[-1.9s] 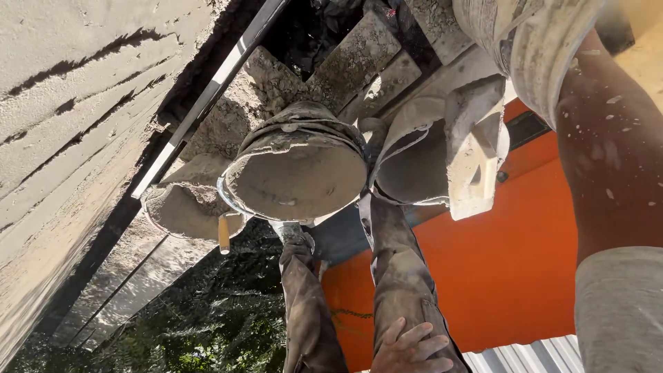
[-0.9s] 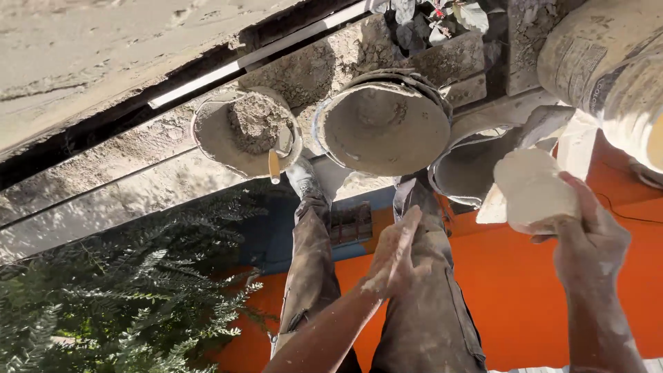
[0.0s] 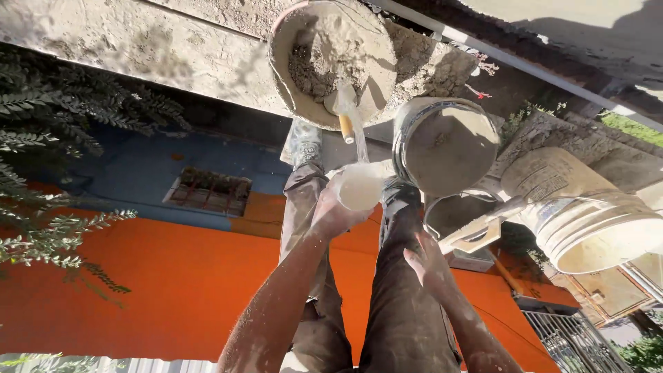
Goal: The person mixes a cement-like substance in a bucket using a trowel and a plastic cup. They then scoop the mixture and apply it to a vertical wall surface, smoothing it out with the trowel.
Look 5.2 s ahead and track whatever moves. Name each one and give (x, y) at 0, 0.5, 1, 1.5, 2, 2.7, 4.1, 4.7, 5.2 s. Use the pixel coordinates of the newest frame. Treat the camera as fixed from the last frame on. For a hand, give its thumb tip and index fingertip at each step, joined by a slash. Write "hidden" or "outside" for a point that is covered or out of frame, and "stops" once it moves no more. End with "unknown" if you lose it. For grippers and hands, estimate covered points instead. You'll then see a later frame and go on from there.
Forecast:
translucent plastic cup: (362, 185) (309, 181) (311, 170) (316, 166) (292, 168) (311, 187) (299, 175) (327, 156) (307, 168)
trowel with yellow handle: (343, 111) (343, 111) (353, 114) (348, 74) (326, 109) (332, 124) (297, 127) (336, 98) (304, 102)
left hand: (382, 208)/(353, 175) (320, 192)/(311, 158) (328, 177)/(301, 141) (330, 179)/(306, 145) (308, 173)/(298, 150) (310, 200)/(282, 178) (308, 184)/(289, 164) (329, 178)/(316, 157) (314, 179)/(296, 156)
right hand: (404, 254)/(417, 232) (434, 223)/(439, 228) (357, 116)/(359, 121) (361, 72)/(364, 67) (345, 123)/(352, 121) (336, 135)/(337, 137) (310, 132)/(314, 132) (356, 117)/(363, 106) (339, 103)/(334, 98)

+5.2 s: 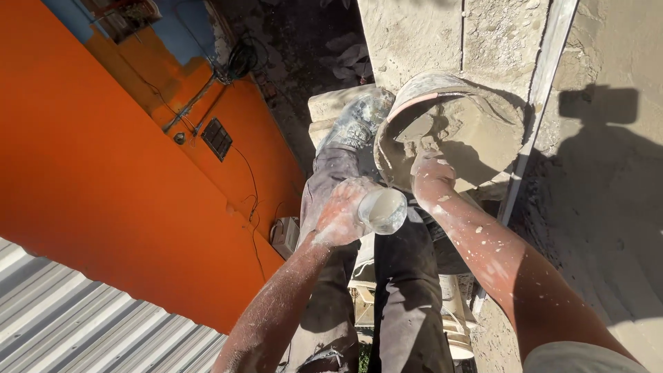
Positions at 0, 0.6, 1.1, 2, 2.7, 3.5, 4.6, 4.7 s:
translucent plastic cup: (381, 210) (367, 212) (369, 213) (389, 223) (402, 219) (391, 222) (368, 216) (368, 224)
trowel with yellow handle: (420, 137) (427, 170) (426, 169) (445, 194) (466, 171) (435, 166) (463, 143) (452, 165)
left hand: (379, 228)/(380, 187) (365, 229)/(365, 187) (365, 227)/(368, 186) (389, 238)/(388, 197) (392, 238)/(395, 201) (389, 235)/(389, 194) (372, 235)/(364, 192) (372, 236)/(363, 194)
right hand: (438, 168)/(438, 159) (424, 199)/(428, 200) (421, 186)/(418, 185) (439, 215)/(441, 218) (474, 197)/(474, 192) (431, 183)/(432, 187) (463, 172)/(467, 168) (451, 180)/(456, 178)

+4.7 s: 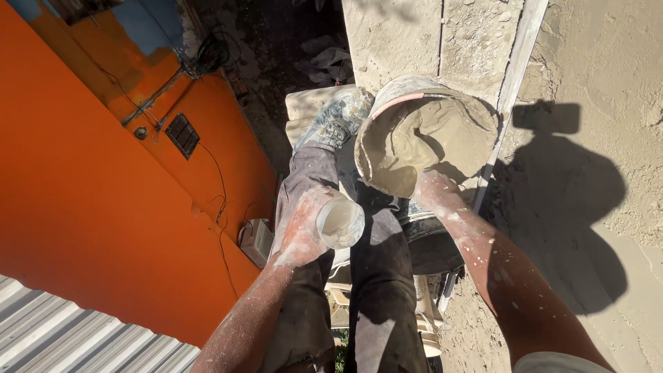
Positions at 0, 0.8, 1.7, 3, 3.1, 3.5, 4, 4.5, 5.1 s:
translucent plastic cup: (340, 223) (341, 223) (341, 225) (342, 221) (343, 226) (356, 227) (368, 226) (368, 218) (378, 213)
trowel with yellow handle: (420, 164) (407, 162) (419, 176) (426, 143) (421, 158) (422, 166) (424, 151) (435, 167) (427, 146)
left hand: (344, 235)/(335, 193) (344, 239)/(338, 198) (343, 239)/(337, 196) (345, 237)/(340, 193) (347, 239)/(343, 195) (360, 241)/(354, 195) (366, 240)/(365, 202) (364, 236)/(365, 197) (369, 230)/(367, 202)
right hand: (419, 179)/(423, 177) (406, 187)/(409, 183) (418, 199)/(424, 189) (418, 168)/(420, 166) (423, 177)/(427, 175) (424, 181)/(428, 181) (427, 172)/(429, 166) (431, 186)/(439, 181) (425, 169)/(430, 162)

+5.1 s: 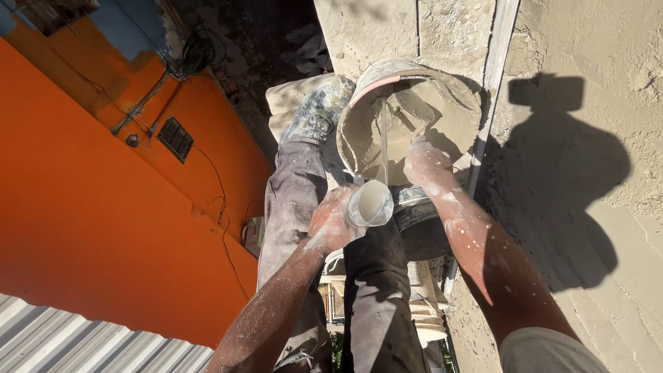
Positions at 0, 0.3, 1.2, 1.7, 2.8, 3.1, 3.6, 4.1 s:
translucent plastic cup: (370, 205) (370, 202) (366, 212) (342, 208) (359, 286) (361, 278) (381, 262) (384, 304)
trowel with yellow handle: (417, 134) (422, 161) (396, 172) (399, 149) (421, 133) (417, 132) (419, 150) (410, 137)
left hand: (362, 223)/(359, 195) (366, 221)/(361, 190) (358, 228)/(354, 194) (345, 225)/(333, 181) (344, 268)/(351, 256) (350, 271)/(352, 247) (381, 260)/(374, 226) (377, 288)/(375, 266)
right hand: (416, 157)/(422, 150) (425, 183)/(432, 176) (390, 189)/(396, 190) (400, 175)/(402, 171) (423, 166)/(428, 158) (425, 161)/(427, 154) (427, 169)/(425, 165) (409, 164)/(415, 159)

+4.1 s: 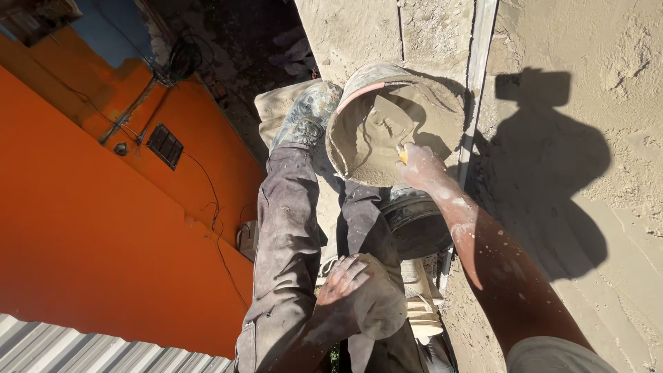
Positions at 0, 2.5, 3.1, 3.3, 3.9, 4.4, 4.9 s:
translucent plastic cup: (379, 308) (367, 279) (368, 277) (370, 276) (365, 274) (367, 267) (371, 264)
trowel with yellow handle: (398, 143) (389, 117) (419, 138) (387, 148) (375, 165) (403, 151) (408, 178)
left hand: (372, 293)/(369, 271) (357, 290)/(353, 251) (367, 279)/(358, 251) (371, 279)/(360, 250) (368, 281)/(356, 247) (376, 281)/(359, 244) (378, 279)/(364, 253)
right hand: (398, 169)/(404, 163) (391, 149)/(397, 145) (426, 165)/(426, 154) (376, 172)/(387, 166) (377, 184)/(376, 181) (429, 164)/(418, 158) (423, 198)/(422, 196)

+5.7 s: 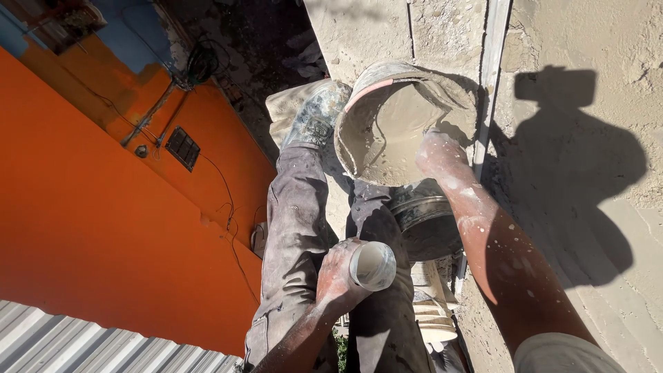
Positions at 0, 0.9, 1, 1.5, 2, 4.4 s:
trowel with yellow handle: (424, 130) (397, 157) (410, 135) (421, 165) (395, 182) (404, 158)
right hand: (443, 164)/(441, 148) (408, 171)/(414, 165) (415, 166)/(417, 158) (411, 183)/(413, 175) (399, 205)/(399, 182) (421, 181)/(420, 183)

